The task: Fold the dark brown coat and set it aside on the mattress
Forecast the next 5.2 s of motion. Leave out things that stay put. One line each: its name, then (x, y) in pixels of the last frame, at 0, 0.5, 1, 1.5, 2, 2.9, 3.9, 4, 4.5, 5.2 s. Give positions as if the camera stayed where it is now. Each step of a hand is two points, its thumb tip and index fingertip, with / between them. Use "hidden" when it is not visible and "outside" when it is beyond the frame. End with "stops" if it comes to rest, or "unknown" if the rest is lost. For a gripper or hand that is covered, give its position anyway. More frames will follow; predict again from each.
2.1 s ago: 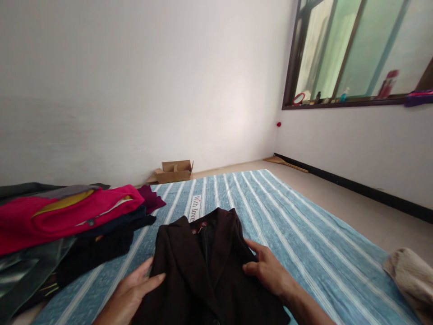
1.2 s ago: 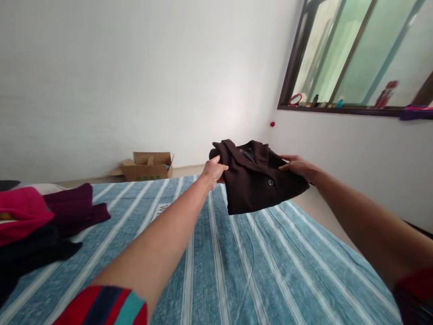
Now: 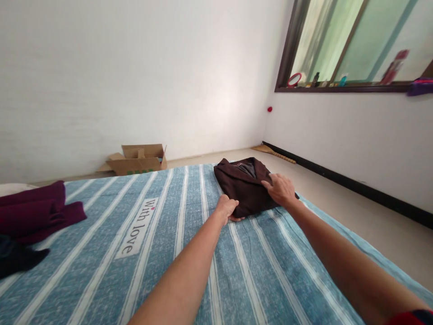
left hand: (240, 203)/(239, 202) (237, 206)/(235, 212) (230, 262)/(230, 261) (231, 237)/(233, 229) (238, 207)/(234, 206) (242, 206)/(235, 199) (243, 200)/(238, 196) (243, 201)/(237, 197) stops
right hand: (263, 183)/(268, 180) (248, 194)/(252, 186) (248, 196)/(252, 188) (250, 208)/(252, 199) (253, 205)/(251, 200) stops

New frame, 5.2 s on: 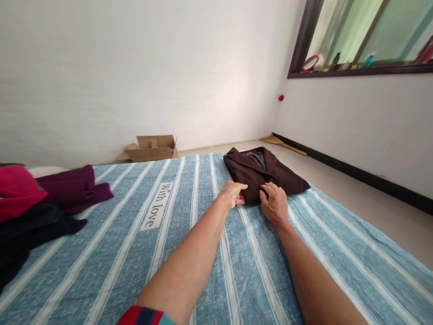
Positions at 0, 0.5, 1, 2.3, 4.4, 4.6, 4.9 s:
left hand: (250, 187)/(245, 186) (249, 188)/(242, 189) (250, 194)/(241, 192) (240, 185)/(239, 187) outside outside outside

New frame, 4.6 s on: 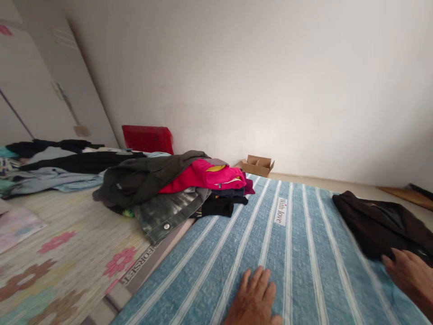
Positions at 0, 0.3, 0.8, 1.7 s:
left hand: (281, 323)/(275, 288) (283, 323)/(277, 291) (274, 313)/(276, 293) (269, 307)/(277, 292)
right hand: (377, 257)/(377, 253) (319, 272)/(317, 266) outside/(262, 315) outside/(263, 316)

